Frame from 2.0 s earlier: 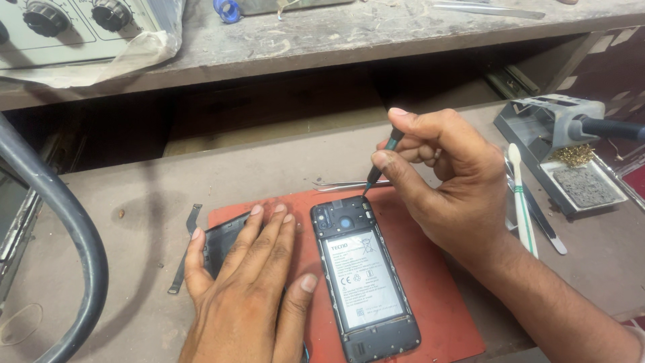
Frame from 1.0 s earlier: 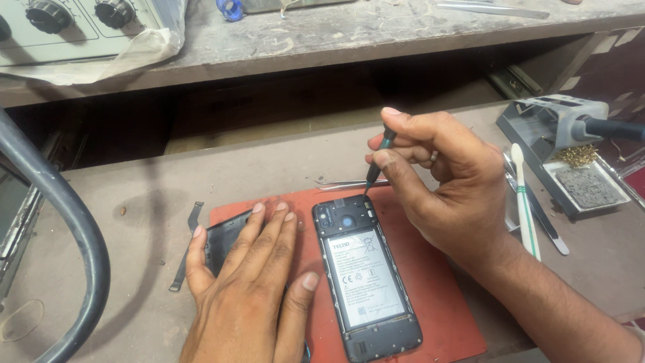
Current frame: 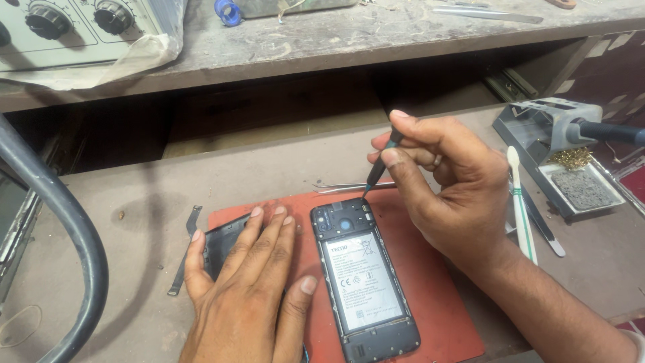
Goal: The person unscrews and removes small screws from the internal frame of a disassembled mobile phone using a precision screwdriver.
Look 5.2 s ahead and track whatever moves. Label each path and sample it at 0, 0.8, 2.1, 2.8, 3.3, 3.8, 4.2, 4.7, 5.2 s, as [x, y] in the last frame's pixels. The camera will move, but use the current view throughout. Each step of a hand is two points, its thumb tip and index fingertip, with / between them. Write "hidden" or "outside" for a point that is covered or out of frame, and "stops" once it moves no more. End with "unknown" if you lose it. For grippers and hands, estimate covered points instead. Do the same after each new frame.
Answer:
black and teal precision screwdriver: [382, 161] [381, 152] [386, 168] [386, 175] [387, 175] [389, 179] stops
right hand: [393, 156]/[393, 122] [379, 174]/[393, 107] [384, 189]/[389, 117] [394, 188]/[387, 128] [384, 186]/[387, 129] [385, 184]/[390, 139] [393, 181]/[387, 139] [397, 178]/[391, 142] [388, 182]/[389, 141]

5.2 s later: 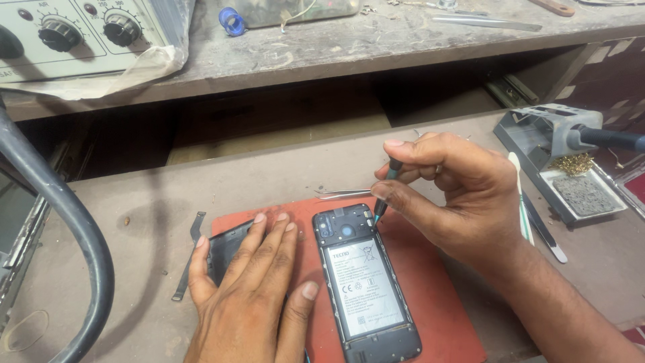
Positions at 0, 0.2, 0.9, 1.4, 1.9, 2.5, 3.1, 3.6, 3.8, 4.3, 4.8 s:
black and teal precision screwdriver: [387, 188] [385, 186] [387, 187] [389, 188] [388, 174] [426, 221] [442, 258] [450, 269] [451, 276] [452, 292] [457, 302]
right hand: [386, 188]/[386, 149] [394, 191]/[389, 152] [397, 185]/[391, 146] [391, 189]/[391, 153] [385, 195]/[386, 124] [423, 244]/[446, 166] [440, 275]/[463, 201] [446, 283]/[475, 211] [449, 290]/[478, 221] [441, 305]/[475, 246] [442, 314]/[489, 263]

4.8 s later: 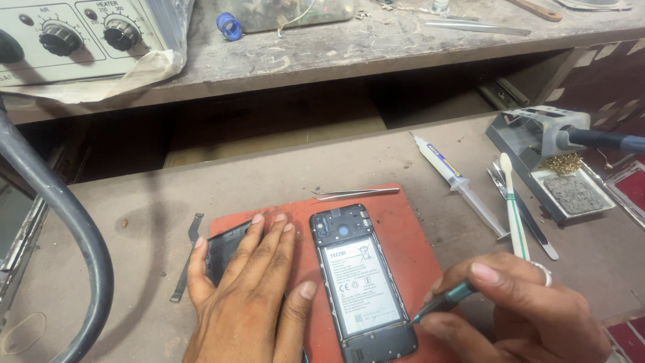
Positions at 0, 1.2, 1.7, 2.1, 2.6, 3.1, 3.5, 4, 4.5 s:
black and teal precision screwdriver: [448, 297] [441, 285] [450, 305] [446, 310] [448, 307] [444, 297] [445, 297] [452, 313] [453, 328]
right hand: [435, 310]/[478, 260] [433, 304]/[462, 246] [446, 311]/[469, 254] [464, 312]/[467, 264] [443, 313]/[476, 259] [453, 298]/[469, 256] [458, 297]/[473, 254] [461, 316]/[489, 276] [448, 345]/[486, 292]

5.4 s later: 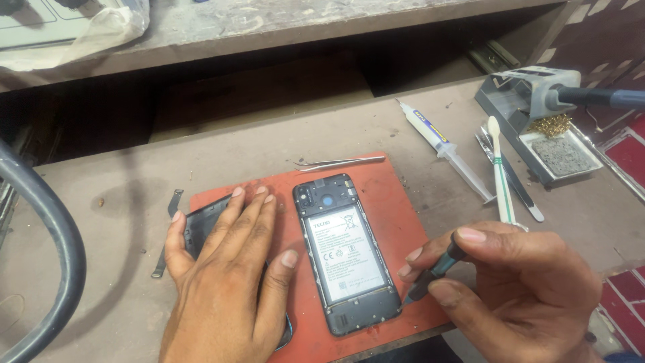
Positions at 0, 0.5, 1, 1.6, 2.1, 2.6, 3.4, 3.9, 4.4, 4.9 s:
black and teal precision screwdriver: [432, 273] [426, 271] [430, 274] [427, 278] [388, 265] [384, 269] [385, 281] [387, 279] stops
right hand: [437, 283]/[461, 233] [449, 280]/[455, 232] [437, 287]/[464, 237] [424, 304]/[456, 239] [386, 284]/[415, 222] [387, 291]/[413, 233] [400, 292]/[412, 246] [397, 286]/[415, 247] [405, 279]/[411, 244] [407, 278]/[412, 242]

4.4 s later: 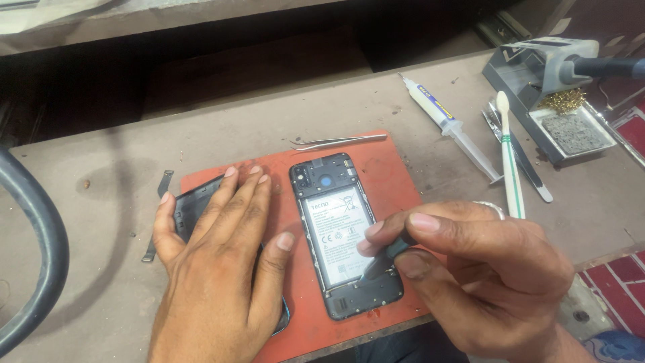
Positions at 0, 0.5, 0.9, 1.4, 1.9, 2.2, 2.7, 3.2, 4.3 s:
black and teal precision screwdriver: [386, 258] [386, 256] [388, 256] [389, 257] [391, 258] [385, 263] [385, 256] [360, 263] [338, 277]
right hand: [409, 259]/[416, 221] [410, 259]/[418, 218] [407, 259]/[422, 221] [408, 265]/[419, 223] [405, 268]/[426, 223] [399, 270]/[407, 232] [383, 275]/[407, 214] [367, 281]/[392, 223] [352, 288]/[342, 251]

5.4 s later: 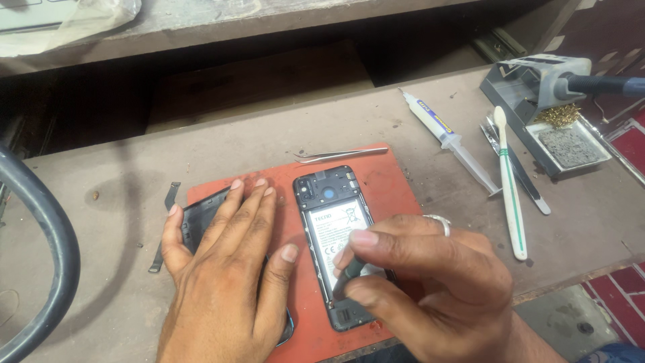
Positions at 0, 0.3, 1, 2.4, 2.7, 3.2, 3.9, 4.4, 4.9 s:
black and teal precision screwdriver: [349, 274] [351, 274] [352, 275] [353, 273] [354, 268] [361, 211] [323, 141] [321, 142] [297, 152]
right hand: [355, 287]/[355, 240] [367, 277]/[366, 233] [364, 289]/[367, 243] [371, 282]/[370, 234] [361, 285]/[363, 228] [360, 232]/[376, 153] [328, 149]/[344, 100] [327, 150]/[337, 104] [307, 162]/[295, 115]

